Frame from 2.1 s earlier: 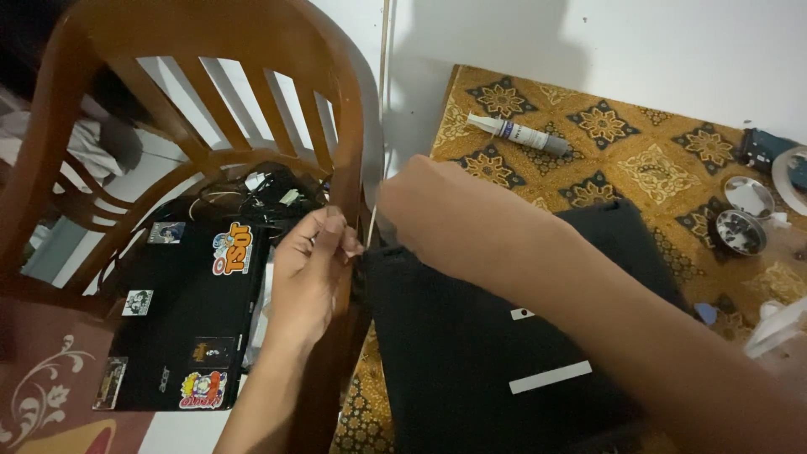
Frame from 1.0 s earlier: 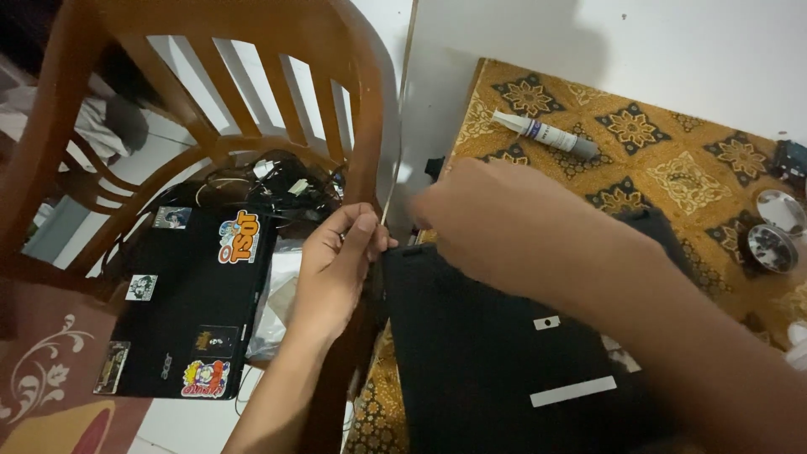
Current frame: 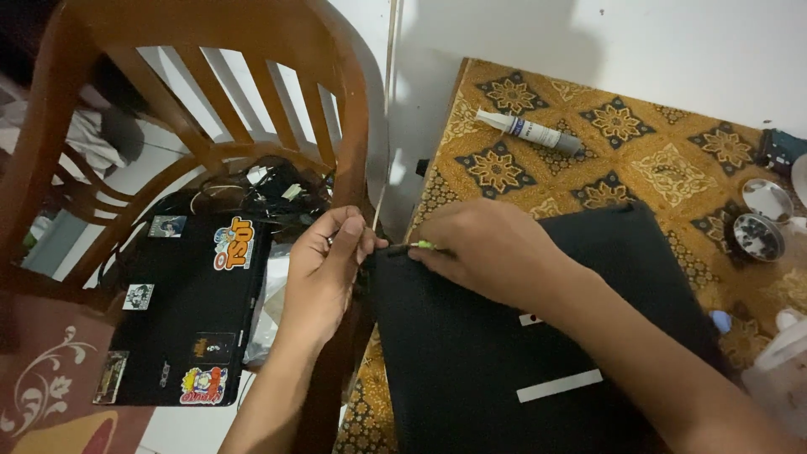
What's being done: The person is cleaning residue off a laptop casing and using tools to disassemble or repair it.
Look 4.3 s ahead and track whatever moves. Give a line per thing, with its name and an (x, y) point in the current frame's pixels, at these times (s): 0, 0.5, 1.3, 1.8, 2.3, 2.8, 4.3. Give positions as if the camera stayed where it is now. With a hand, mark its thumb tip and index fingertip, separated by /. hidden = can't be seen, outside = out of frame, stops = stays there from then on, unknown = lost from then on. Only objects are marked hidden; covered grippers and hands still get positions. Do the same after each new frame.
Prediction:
black laptop with white label and residue patch: (540, 347) (540, 347) (540, 347) (540, 347) (540, 347) (526, 339) (544, 391)
lime green precision screwdriver: (432, 246) (421, 247) outside outside outside (728, 423) outside
left hand: (351, 220)/(367, 224) (356, 219)/(368, 221) (718, 368)/(693, 370) outside (706, 341)/(674, 324) (679, 257)/(657, 203) outside
right hand: (420, 248)/(421, 253) (419, 248)/(435, 247) outside outside outside (686, 417)/(742, 378) outside

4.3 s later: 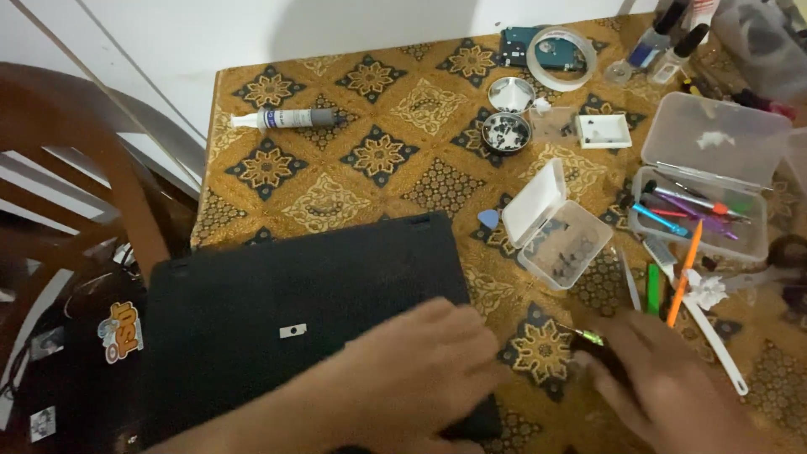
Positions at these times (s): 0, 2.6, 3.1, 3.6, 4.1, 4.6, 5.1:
black laptop with white label and residue patch: (305, 356) (327, 356) (334, 346) (331, 346) (335, 346) (332, 346) (327, 348)
lime green precision screwdriver: (598, 340) (620, 323) stops
left hand: outside/(480, 388) (181, 274)/(139, 328) outside/(175, 398) outside/(227, 432) outside/(249, 425) outside/(258, 418) (312, 443)/(356, 395)
right hand: (583, 364)/(575, 316) (503, 383)/(506, 399) (490, 448)/(451, 375) (508, 447)/(462, 364) (514, 443)/(465, 369) (500, 451)/(454, 381) (503, 451)/(463, 381)

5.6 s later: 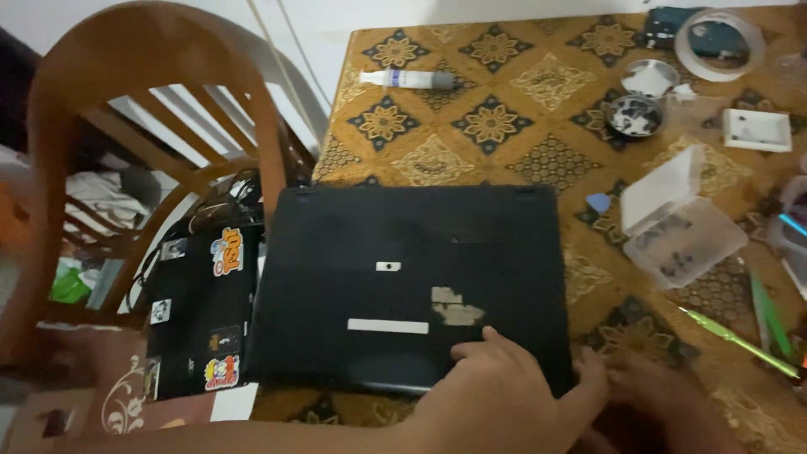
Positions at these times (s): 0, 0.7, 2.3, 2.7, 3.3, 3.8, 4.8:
black laptop with white label and residue patch: (406, 290) (398, 295) (406, 284) (389, 297) (405, 292) (394, 293) (425, 239)
left hand: (566, 424)/(600, 367) (596, 425)/(621, 416) (609, 403)/(609, 396) (610, 405)/(593, 397) (293, 314)/(272, 262) (267, 279)/(275, 292) (164, 263)/(168, 250)
right hand: (605, 395)/(595, 342) (686, 432)/(667, 394) unknown

